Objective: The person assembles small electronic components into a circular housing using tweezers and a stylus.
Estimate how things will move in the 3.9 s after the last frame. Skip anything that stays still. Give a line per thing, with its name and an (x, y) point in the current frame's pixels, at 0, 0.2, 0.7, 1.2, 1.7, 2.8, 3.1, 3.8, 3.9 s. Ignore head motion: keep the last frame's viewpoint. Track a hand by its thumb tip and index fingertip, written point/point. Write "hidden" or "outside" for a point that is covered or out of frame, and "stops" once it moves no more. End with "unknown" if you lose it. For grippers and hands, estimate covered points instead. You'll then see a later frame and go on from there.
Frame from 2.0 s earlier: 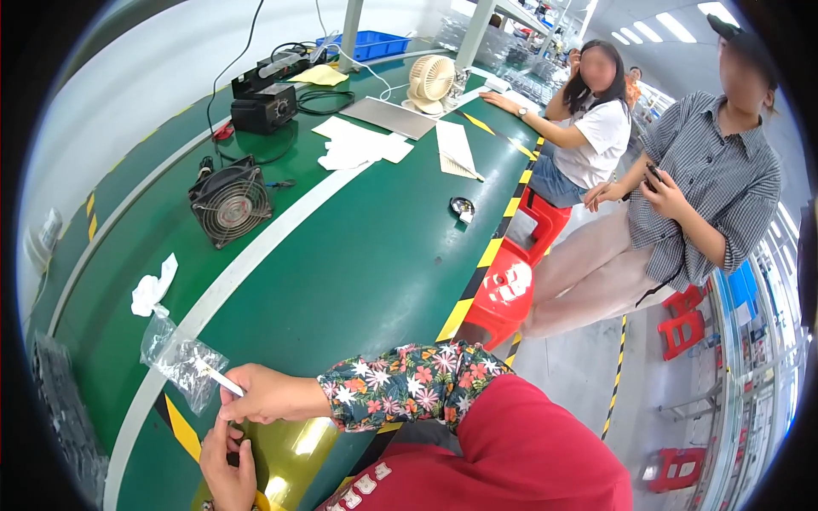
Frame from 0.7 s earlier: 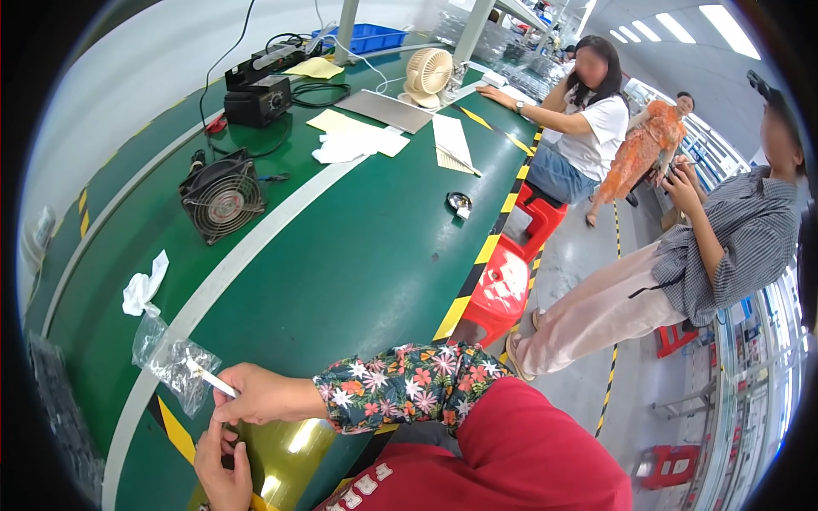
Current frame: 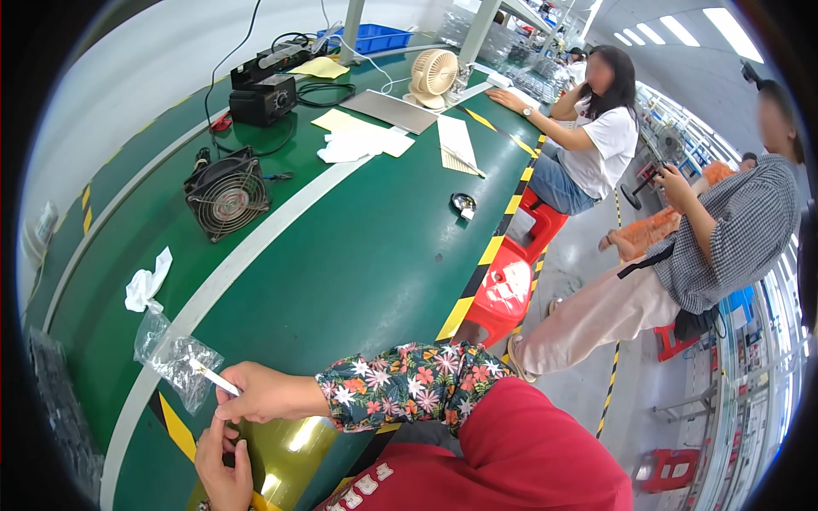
metal tweezers: (222, 383) (222, 383) (222, 382) (222, 383) (224, 382) (217, 412) (201, 374) (210, 330) (212, 327)

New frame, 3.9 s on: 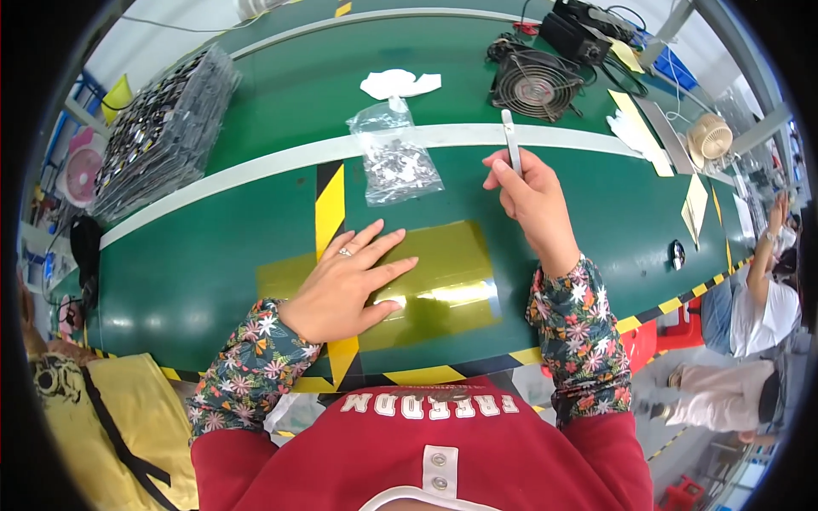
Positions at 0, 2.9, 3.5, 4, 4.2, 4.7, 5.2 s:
metal tweezers: (514, 151) (526, 200) (492, 190) (511, 166) (488, 170) (474, 230) (447, 253)
round black housing with battery: hidden (204, 250) (255, 259) (259, 259) (322, 214) (424, 226) (438, 240)
left hand: (396, 307)/(418, 263) (137, 220)/(126, 189) (255, 244)/(252, 234) (263, 249)/(262, 239) (317, 211)/(319, 202) (426, 226)/(441, 195) (432, 228)/(445, 206)
right hand: (504, 161)/(492, 163) (770, 293)/(761, 243) (510, 202)/(506, 186) (526, 176)/(519, 162) (494, 177)/(487, 169) (450, 220)/(455, 207) (448, 229)/(451, 213)

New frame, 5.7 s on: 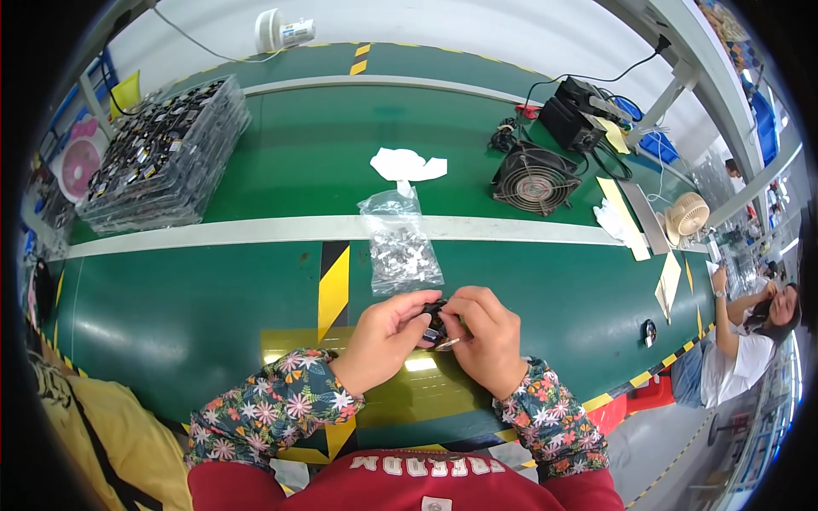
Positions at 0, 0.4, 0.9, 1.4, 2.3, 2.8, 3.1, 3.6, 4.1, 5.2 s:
metal tweezers: (450, 344) (453, 346) (457, 347) (447, 360) (539, 279) (532, 300) (493, 300) (433, 300) (420, 286) (425, 284)
round black housing with battery: (435, 323) (437, 325) (439, 325) (431, 336) (424, 359) (421, 376) (421, 376) (429, 377) stops
left hand: (433, 319)/(445, 295) (436, 323)/(448, 296) (439, 324)/(451, 299) (435, 313)/(443, 310) (435, 350)/(447, 339) (438, 374)/(449, 363) (438, 371)/(449, 361) (443, 372)/(451, 363) stops
right hand: (455, 315)/(457, 309) (458, 317)/(459, 311) (459, 317)/(461, 313) (450, 324)/(451, 319) (530, 266)/(510, 282) (541, 270)/(524, 300) (481, 283)/(471, 287) (438, 294)/(421, 277) (425, 283)/(420, 273) (432, 281)/(424, 272)

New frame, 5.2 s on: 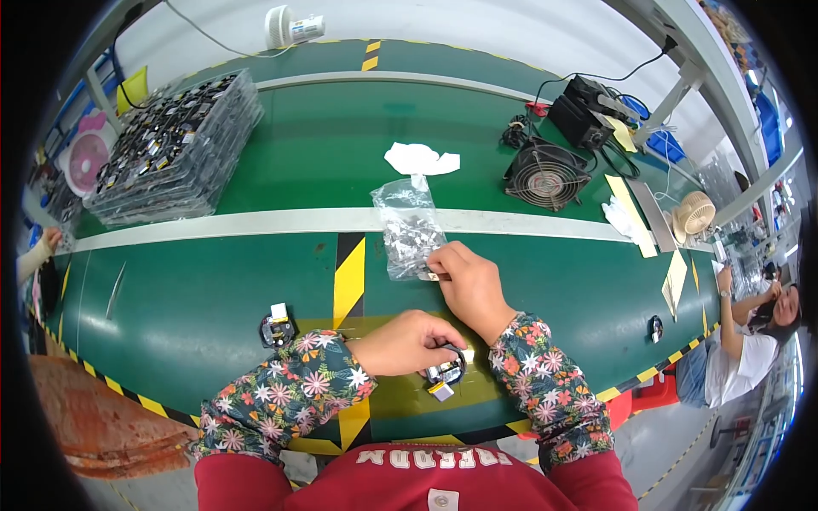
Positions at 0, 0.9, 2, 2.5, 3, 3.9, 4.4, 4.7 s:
metal tweezers: (440, 276) (463, 269) (480, 309) (469, 318) (463, 331) (556, 332) (537, 395) (537, 393)
round black housing with battery: (444, 365) (447, 353) (442, 331) (441, 333) (441, 333) (446, 350) (463, 381) (465, 381)
left hand: (458, 359)/(468, 352) (457, 348)/(470, 335) (450, 324)/(453, 313) (447, 322)/(451, 312) (450, 323)/(451, 315) (456, 341)/(466, 328) (474, 377)/(486, 367) (475, 375)/(487, 365)
right hand: (446, 274)/(439, 264) (461, 271)/(458, 262) (469, 309)/(470, 305) (459, 316)/(461, 312) (461, 319)/(462, 315) (539, 324)/(540, 324) (522, 387)/(524, 376) (522, 384)/(523, 372)

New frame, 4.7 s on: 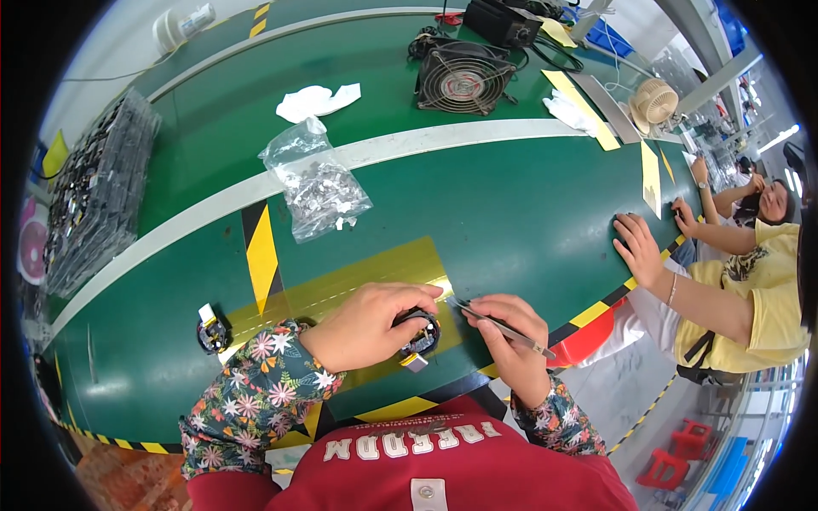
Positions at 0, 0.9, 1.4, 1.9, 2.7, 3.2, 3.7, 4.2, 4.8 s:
metal tweezers: (506, 330) (509, 309) (509, 281) (499, 287) (499, 288) (498, 295) (512, 330) (509, 322) (509, 320)
round black housing with battery: (418, 333) (418, 331) (414, 318) (416, 318) (416, 320) (413, 322) (406, 321) (406, 312) (403, 306)
left hand: (427, 324)/(438, 309) (429, 324)/(439, 310) (425, 305)/(437, 294) (421, 308)/(438, 290) (421, 311)/(440, 293) (427, 307)/(435, 299) (426, 307)/(436, 296) (421, 301)/(434, 286) (419, 295)/(429, 279)
right hand: (486, 322)/(484, 309) (500, 303)/(496, 285) (506, 276)/(502, 268) (491, 282)/(490, 277) (486, 285)/(488, 278) (480, 297)/(485, 287) (488, 320)/(496, 312) (496, 314)/(503, 301) (493, 312)/(499, 297)

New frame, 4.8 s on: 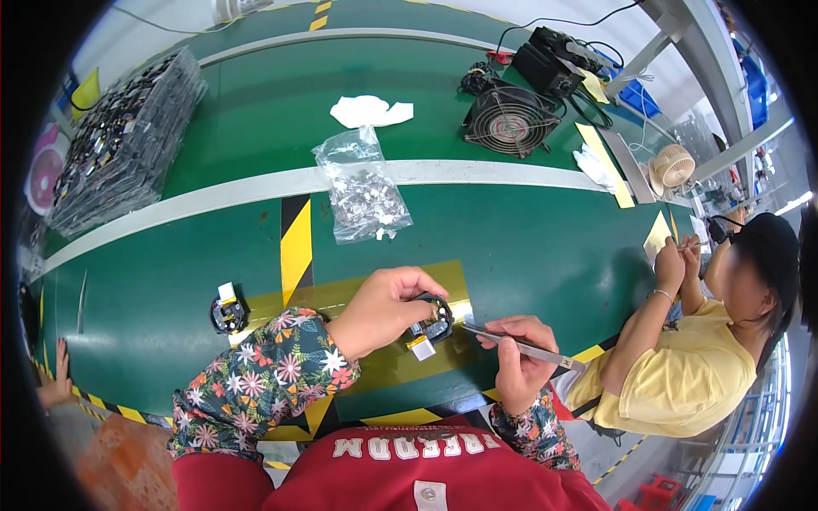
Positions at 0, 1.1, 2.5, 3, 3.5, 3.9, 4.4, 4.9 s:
metal tweezers: (521, 346) hidden (417, 271) (423, 272) (423, 279) (423, 287) (414, 305) (441, 248)
round black housing with battery: (429, 319) (500, 299) (594, 270) stops
round black housing with battery: (230, 313) (230, 313) (405, 276) (410, 287) (411, 287) (414, 286) (406, 295) (401, 302)
left hand: (441, 312)/(452, 299) (386, 314)/(400, 273) (396, 278)/(410, 246) (404, 286)/(415, 254) (405, 286)/(416, 249) (402, 292)/(419, 256) (406, 273)/(412, 271) (404, 291)/(412, 276)
right hand: (508, 337)/(515, 325) (531, 302)/(535, 285) (427, 273)/(432, 255) (431, 274)/(431, 264) (435, 275)/(432, 268) (436, 277)/(432, 270) (429, 287)/(423, 283) (437, 268)/(436, 257)

